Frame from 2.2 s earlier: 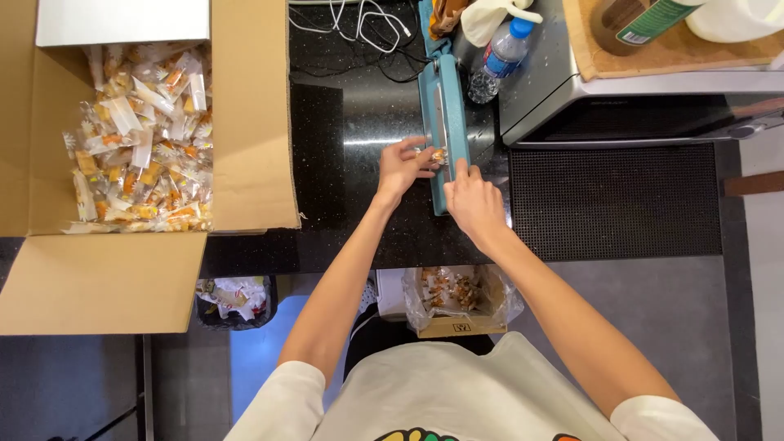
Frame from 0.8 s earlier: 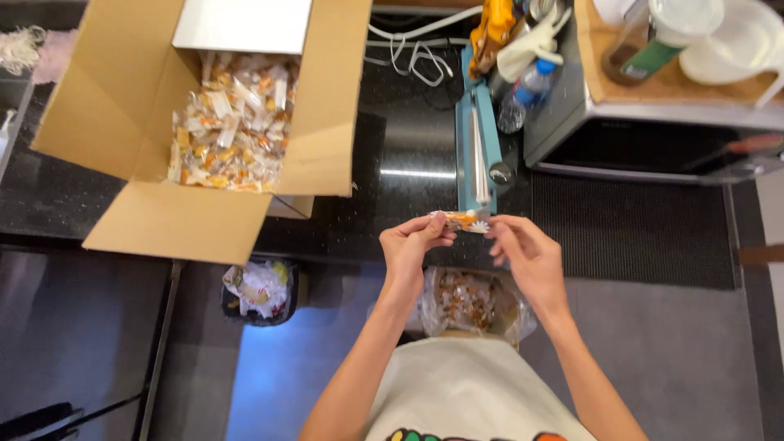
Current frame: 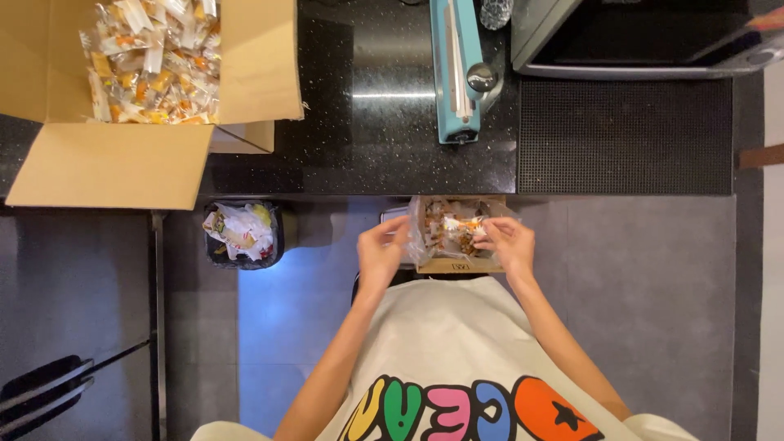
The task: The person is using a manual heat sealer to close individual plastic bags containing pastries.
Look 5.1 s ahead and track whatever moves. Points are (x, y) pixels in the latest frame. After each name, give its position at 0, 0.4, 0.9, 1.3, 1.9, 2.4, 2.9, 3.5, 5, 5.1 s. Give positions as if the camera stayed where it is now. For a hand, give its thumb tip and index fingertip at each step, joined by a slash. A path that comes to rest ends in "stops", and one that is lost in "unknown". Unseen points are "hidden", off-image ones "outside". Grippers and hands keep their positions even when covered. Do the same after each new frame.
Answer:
small clear pastry bag: hidden hidden hidden hidden (159, 61) (381, 31) (536, 80) (541, 81) (562, 82) (563, 85)
left hand: (408, 227)/(406, 216) (225, 168)/(230, 156) (216, 115)/(218, 113) (202, 111)/(212, 122) (137, 91)/(132, 71) (373, 42)/(360, 23) (558, 61)/(548, 40) (548, 62)/(553, 41) (567, 53)/(552, 63) (562, 54)/(548, 67)
right hand: (485, 223)/(485, 220) (453, 232)/(452, 232) (189, 96)/(181, 91) (193, 103)/(167, 97) (174, 40)/(169, 16) (396, 34)/(397, 23) (556, 52)/(554, 41) (555, 84)/(542, 86) (604, 89)/(565, 123) (609, 92)/(573, 132)

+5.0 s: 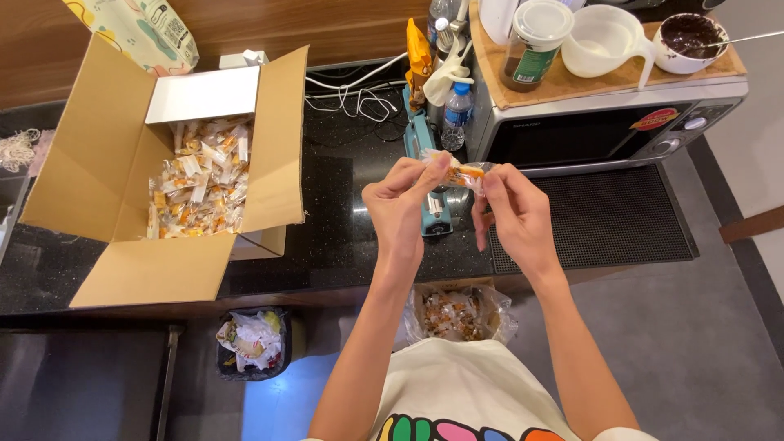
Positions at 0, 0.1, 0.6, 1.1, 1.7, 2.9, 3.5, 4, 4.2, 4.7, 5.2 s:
small clear pastry bag: (459, 174) (460, 176) (467, 188) (472, 192) (459, 210) (396, 188) (392, 183) (384, 179) (393, 183) (413, 187) (413, 184)
teal heat sealer lever: (425, 137) (425, 137) (425, 137) (425, 137) (425, 137) (425, 137) (425, 137) (425, 147) (426, 150) stops
left hand: (453, 157)/(448, 163) (450, 158)/(447, 166) (461, 169)/(456, 177) (462, 169)/(459, 176) (476, 208)/(457, 133) (415, 181)/(390, 146) (406, 182)/(389, 165) (390, 179)/(374, 173) (399, 180)/(386, 175) (422, 186)/(412, 179) (423, 182)/(413, 177)
right hand: (488, 175)/(474, 200) (491, 177)/(479, 205) (495, 181)/(480, 196) (507, 186)/(494, 216) (469, 183)/(466, 187) (411, 167)/(416, 165) (410, 165)/(417, 164) (417, 179)/(432, 166) (429, 187)/(438, 176) (434, 194)/(439, 191) (434, 199)/(439, 191)

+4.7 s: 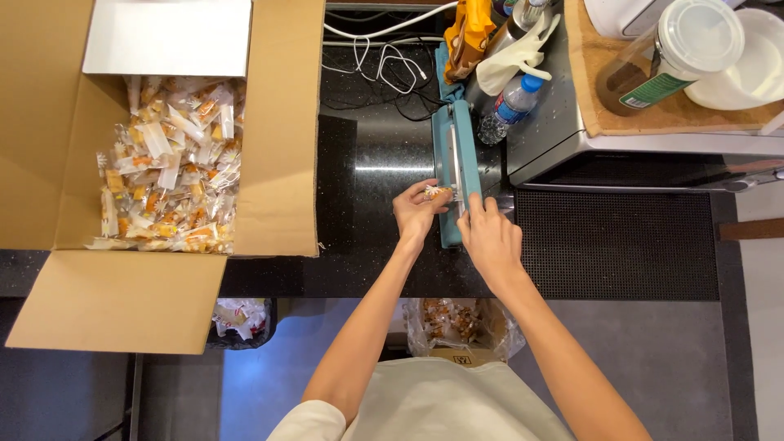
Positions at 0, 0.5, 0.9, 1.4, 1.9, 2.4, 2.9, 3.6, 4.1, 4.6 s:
small clear pastry bag: (439, 192) (440, 190) (440, 190) (440, 189) (440, 188) (444, 189) (444, 189) (423, 216) (461, 328) (480, 339)
teal heat sealer lever: (468, 157) (466, 156) (463, 157) (464, 156) (464, 156) (464, 156) (462, 156) (468, 159) (474, 174) (474, 174)
left hand: (452, 195)/(437, 181) (453, 191)/(440, 179) (453, 191)/(439, 178) (453, 191)/(439, 177) (449, 187)/(439, 177) (437, 182)/(435, 179) (437, 182)/(433, 185) (408, 211)/(407, 213) (441, 323)/(441, 316) (459, 328)/(459, 343)
right hand: (468, 214)/(475, 212) (466, 216)/(473, 208) (463, 217)/(469, 209) (461, 217)/(467, 212) (461, 217)/(466, 212) (462, 216)/(465, 213) (459, 219)/(465, 213) (474, 240)/(501, 214) (486, 327)/(481, 331) (506, 341)/(501, 344)

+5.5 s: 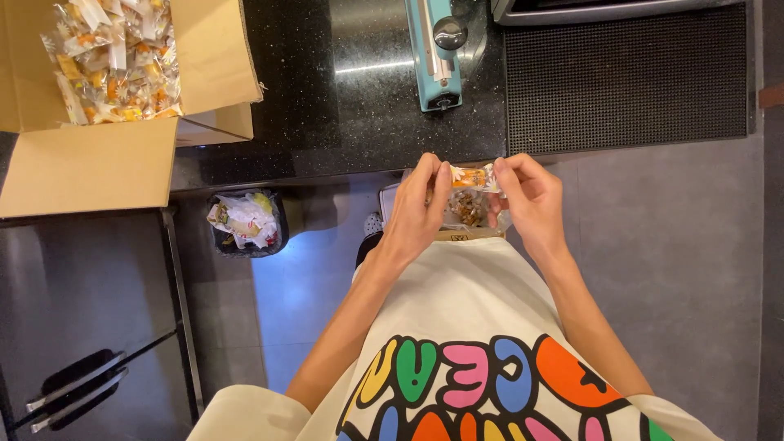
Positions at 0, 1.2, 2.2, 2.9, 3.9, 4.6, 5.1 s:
small clear pastry bag: (473, 178) (441, 198) hidden hidden hidden hidden hidden
small clear pastry bag: hidden hidden hidden outside (238, 24) (451, 46) (449, 12)
left hand: (446, 168)/(442, 190) (407, 191)/(408, 202) (180, 75)/(181, 81) (185, 74)/(189, 80) (235, 18)/outside (455, 27)/(449, 3) outside
right hand: (499, 162)/(491, 179) (466, 190)/(461, 202) (163, 39)/(180, 36) outside outside (469, 9)/outside (456, 73)/(447, 96)

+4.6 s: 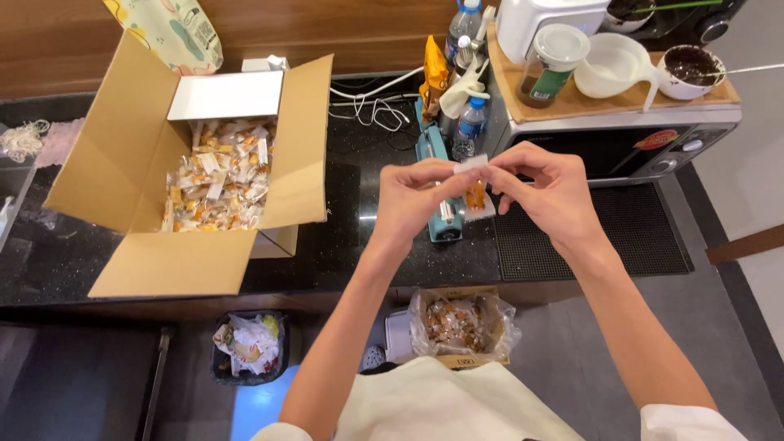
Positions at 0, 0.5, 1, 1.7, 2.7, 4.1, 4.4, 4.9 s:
small clear pastry bag: (474, 187) (472, 172) (485, 165) (487, 170) (463, 228) (431, 209) (426, 216) (421, 184)
left hand: (477, 178)/(473, 168) (472, 155)/(464, 160) (493, 172)/(489, 178) (487, 157)/(485, 164) (470, 217)/(471, 207) (445, 202)/(441, 197) (437, 200)/(435, 197) (424, 186)/(414, 182)
right hand: (483, 171)/(482, 167) (476, 203)/(470, 215) (504, 193)/(490, 220) (503, 201)/(487, 224) (476, 197)/(475, 200) (437, 191)/(441, 184) (429, 194)/(432, 187) (443, 173)/(443, 172)

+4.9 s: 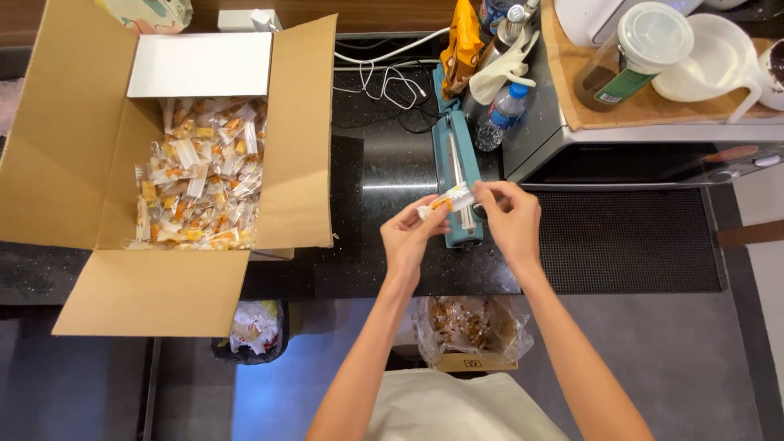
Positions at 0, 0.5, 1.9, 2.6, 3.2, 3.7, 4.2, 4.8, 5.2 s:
small clear pastry bag: (446, 202) (446, 195) (444, 190) (448, 188) (446, 189) (438, 191) (452, 297) (477, 342) hidden
left hand: (452, 208)/(437, 196) (449, 197)/(440, 185) (453, 191)/(444, 181) (445, 180)/(442, 177) (435, 183)/(432, 187) (423, 187)/(422, 191) (434, 285)/(434, 280) (399, 352)/(402, 337) (223, 303)/(225, 291)
right hand: (474, 189)/(474, 188) (470, 206)/(481, 202) (462, 212)/(469, 212) (461, 212)/(468, 209) (459, 212)/(465, 210) (461, 211)/(478, 189) (477, 304)/(474, 296) (497, 350)/(498, 345) (469, 323)/(465, 318)

